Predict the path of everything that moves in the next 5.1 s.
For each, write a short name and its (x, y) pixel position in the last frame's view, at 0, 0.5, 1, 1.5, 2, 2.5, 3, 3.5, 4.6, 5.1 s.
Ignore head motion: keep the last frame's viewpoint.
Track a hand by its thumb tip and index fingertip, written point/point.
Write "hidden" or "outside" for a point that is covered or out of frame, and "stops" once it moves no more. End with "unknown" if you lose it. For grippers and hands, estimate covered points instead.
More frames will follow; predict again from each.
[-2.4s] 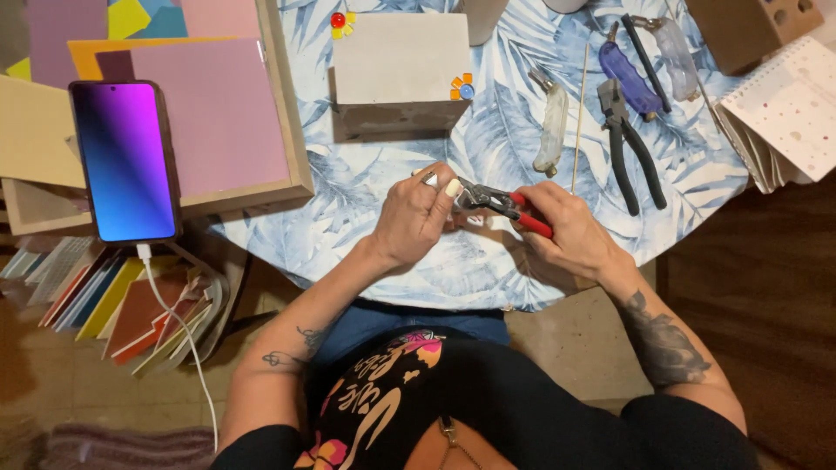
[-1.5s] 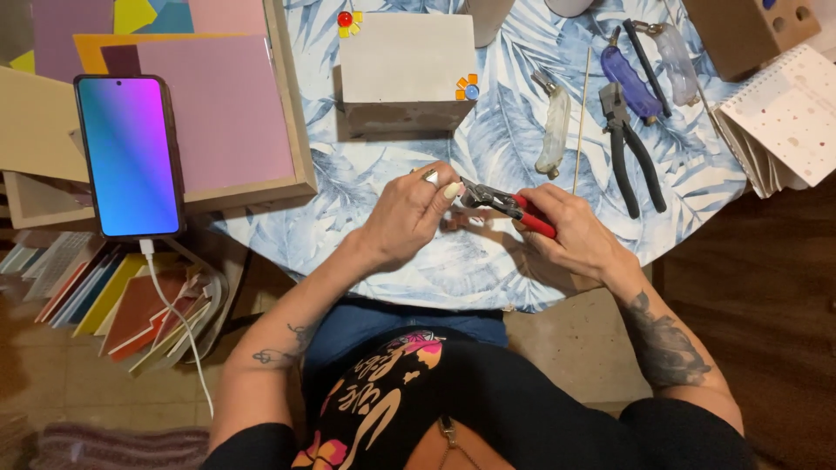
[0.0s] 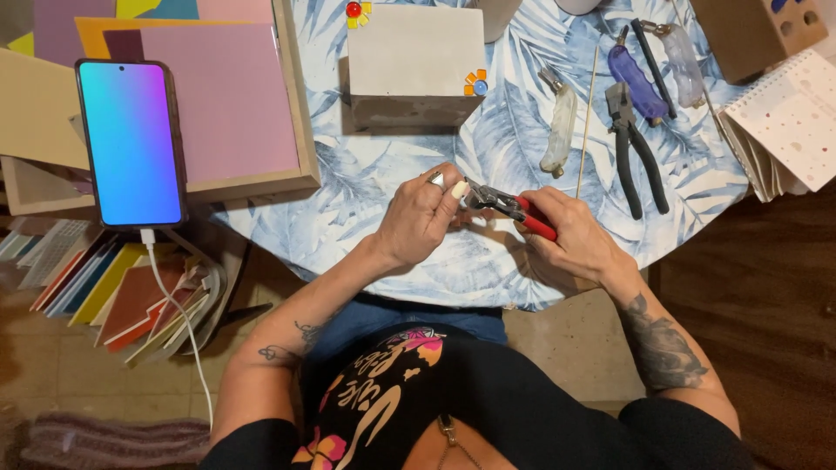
left hand: (459, 180)/(458, 203) (460, 183)/(460, 201) (459, 185)/(460, 199) (460, 189)/(465, 200) (461, 188)/(467, 199) (461, 199)/(450, 211) (463, 178)/(463, 194) (464, 178)/(457, 198) (452, 179)/(449, 198) (451, 184)/(448, 201)

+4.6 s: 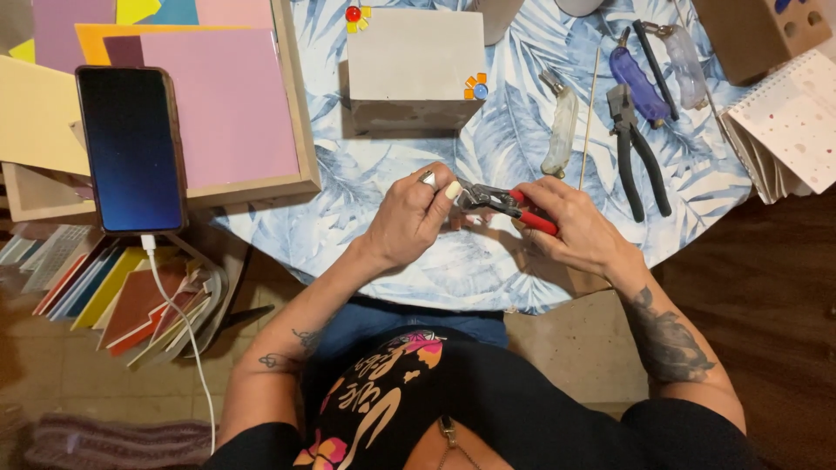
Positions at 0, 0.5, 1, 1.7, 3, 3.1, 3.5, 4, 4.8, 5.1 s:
left hand: (453, 183)/(450, 202) (452, 188)/(449, 205) (455, 189)/(454, 208) (454, 192)/(457, 204) (450, 188)/(449, 204) (449, 189)/(448, 207) (450, 194)/(444, 210) stops

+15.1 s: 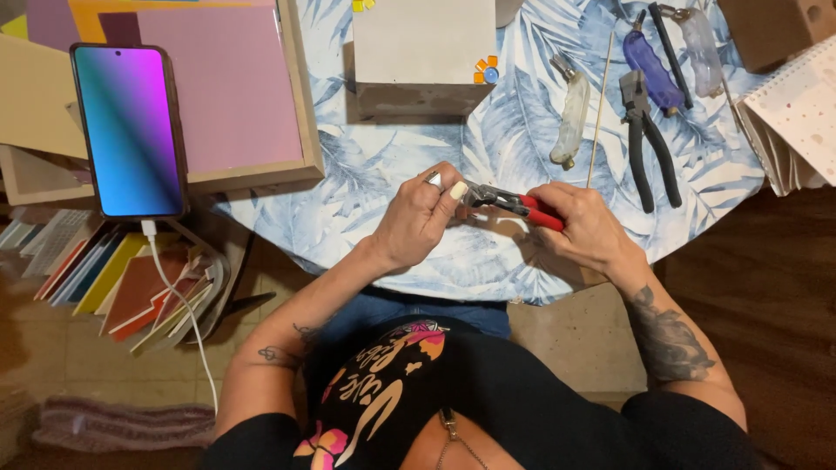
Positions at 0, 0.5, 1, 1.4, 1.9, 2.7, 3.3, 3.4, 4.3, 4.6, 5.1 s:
red-handled tile nippers: (515, 204) (514, 200) (513, 202) (512, 200) (513, 204) (508, 199) (505, 197) (506, 200) (525, 178) stops
small pink tile piece: (465, 196) (463, 198) (461, 200) (459, 198) (461, 198) (463, 192) (458, 190) (459, 190) (461, 183) (463, 175) (470, 178)
left hand: (456, 182)/(457, 204) (458, 184)/(455, 203) (454, 187)/(454, 204) (453, 187)/(451, 205) (453, 186)/(451, 203) (454, 177)/(454, 202) (449, 176)/(451, 201) (450, 177)/(452, 202) (453, 181)/(465, 199) (446, 175)/(465, 193) (463, 185)/(477, 191)
right hand: (533, 224)/(525, 201) (529, 224)/(522, 189) (529, 227)/(522, 192) (525, 226)/(520, 189) (533, 226)/(523, 195) (522, 226)/(518, 189) (518, 227)/(514, 193) (518, 227)/(514, 193) (534, 215)/(555, 177) (522, 206)/(560, 179) (520, 207)/(563, 173)

